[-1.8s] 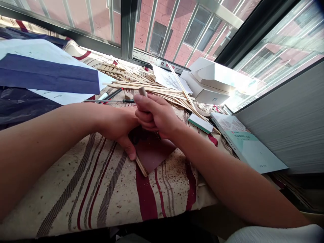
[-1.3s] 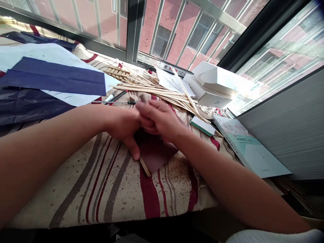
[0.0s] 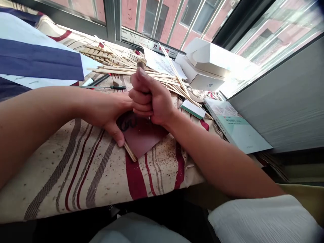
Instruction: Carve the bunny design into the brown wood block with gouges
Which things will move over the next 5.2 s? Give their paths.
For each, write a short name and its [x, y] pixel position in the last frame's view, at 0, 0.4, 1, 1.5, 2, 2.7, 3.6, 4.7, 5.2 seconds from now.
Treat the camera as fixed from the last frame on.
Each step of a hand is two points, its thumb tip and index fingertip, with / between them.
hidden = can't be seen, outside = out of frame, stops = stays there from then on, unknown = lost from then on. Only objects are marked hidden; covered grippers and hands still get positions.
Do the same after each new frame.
wooden-handled carving gouge: [145, 91] [150, 92] [155, 91] [150, 93] [149, 95] [149, 94] [157, 98] [149, 97] [153, 97]
left hand: [126, 147]/[144, 117] [124, 148]/[151, 113] stops
right hand: [127, 62]/[145, 92] [137, 63]/[149, 91] [144, 41]/[156, 88] [133, 49]/[149, 88] [130, 58]/[146, 89] [127, 65]/[145, 89] [147, 72]/[154, 90] [132, 73]/[146, 90] [145, 71]/[154, 90]

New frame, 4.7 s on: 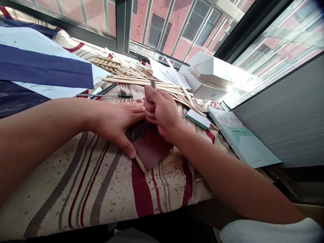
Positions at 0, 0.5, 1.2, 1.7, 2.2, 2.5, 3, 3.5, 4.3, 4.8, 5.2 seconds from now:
wooden-handled carving gouge: [156, 106] [160, 106] [149, 117] [169, 103] [161, 105] [161, 106] [165, 108] [163, 103] [162, 107] [164, 105] [160, 107]
right hand: [140, 83]/[154, 100] [153, 81]/[161, 100] [136, 82]/[152, 104] [156, 61]/[167, 97] [141, 67]/[159, 98] [144, 65]/[159, 99] [156, 79]/[164, 99] [150, 62]/[163, 99] [151, 85]/[160, 99] [153, 78]/[161, 99] [148, 79]/[159, 100]

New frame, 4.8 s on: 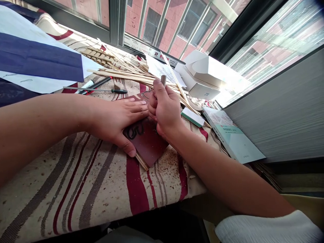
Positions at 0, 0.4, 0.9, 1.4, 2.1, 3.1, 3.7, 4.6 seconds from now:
wooden-handled carving gouge: [160, 102] [156, 104] [160, 100] [194, 85] [169, 101] [163, 102] [161, 103] [141, 107]
left hand: [134, 157]/[153, 117] [135, 153]/[148, 116] [132, 155]/[150, 118] [140, 155]/[153, 137] [132, 156]/[152, 122] [135, 158]/[157, 124] [134, 157]/[153, 126] [135, 156]/[149, 119]
right hand: [149, 74]/[157, 96] [144, 75]/[155, 97] [151, 66]/[161, 92] [205, 26]/[194, 83] [161, 59]/[161, 92] [151, 62]/[154, 90] [152, 58]/[158, 92] [114, 80]/[134, 99]

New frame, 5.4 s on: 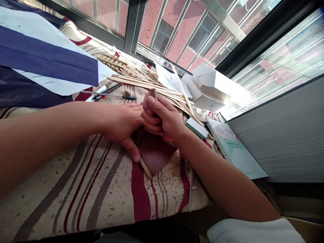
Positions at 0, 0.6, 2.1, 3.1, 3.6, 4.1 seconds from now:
wooden-handled carving gouge: [157, 115] [171, 111] [165, 112] [163, 114] [168, 115] [170, 114]
left hand: [139, 163]/[155, 129] [137, 161]/[152, 123] [137, 161]/[156, 120] [139, 165]/[159, 123] [138, 162]/[158, 119] unknown
right hand: [140, 91]/[152, 109] [167, 79]/[166, 101] [154, 78]/[158, 102] [157, 77]/[162, 105] [164, 83]/[168, 105] [168, 79]/[169, 106]

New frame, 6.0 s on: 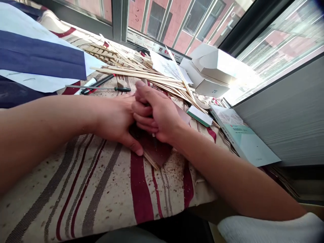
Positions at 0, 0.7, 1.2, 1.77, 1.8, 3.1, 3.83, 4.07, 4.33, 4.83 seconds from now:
wooden-handled carving gouge: [148, 109] [162, 99] [156, 100] [168, 103] [169, 103] [177, 106] [172, 102] [174, 101] [169, 102] [160, 104]
right hand: [135, 62]/[149, 98] [142, 52]/[156, 90] [141, 57]/[154, 97] [166, 58]/[168, 94] [165, 58]/[167, 94] [173, 74]/[174, 98] [169, 67]/[174, 94] [167, 62]/[177, 92] [155, 67]/[167, 94] [145, 76]/[156, 96]

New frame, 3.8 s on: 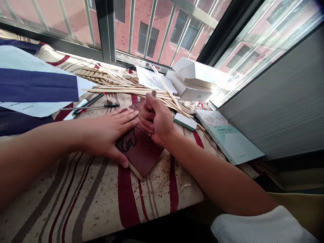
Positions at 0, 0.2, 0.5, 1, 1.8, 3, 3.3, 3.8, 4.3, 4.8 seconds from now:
wooden-handled carving gouge: [152, 115] [152, 115] [148, 115] [143, 117] [146, 117] [160, 111] [150, 116] [145, 116] [143, 117] [137, 119]
left hand: [130, 168]/[139, 121] [129, 168]/[139, 121] [129, 169]/[141, 123] [130, 169]/[144, 122] [132, 170]/[144, 122] [131, 167]/[140, 120] [130, 169]/[142, 121] [130, 169]/[143, 124] [132, 169]/[144, 124] [132, 168]/[146, 127]
right hand: [146, 87]/[152, 109] [142, 85]/[153, 107] [133, 89]/[146, 110] [128, 95]/[139, 111] [134, 95]/[145, 112] [151, 83]/[160, 108] [136, 88]/[150, 110] [129, 92]/[141, 111] [127, 89]/[140, 111] [114, 92]/[134, 116]

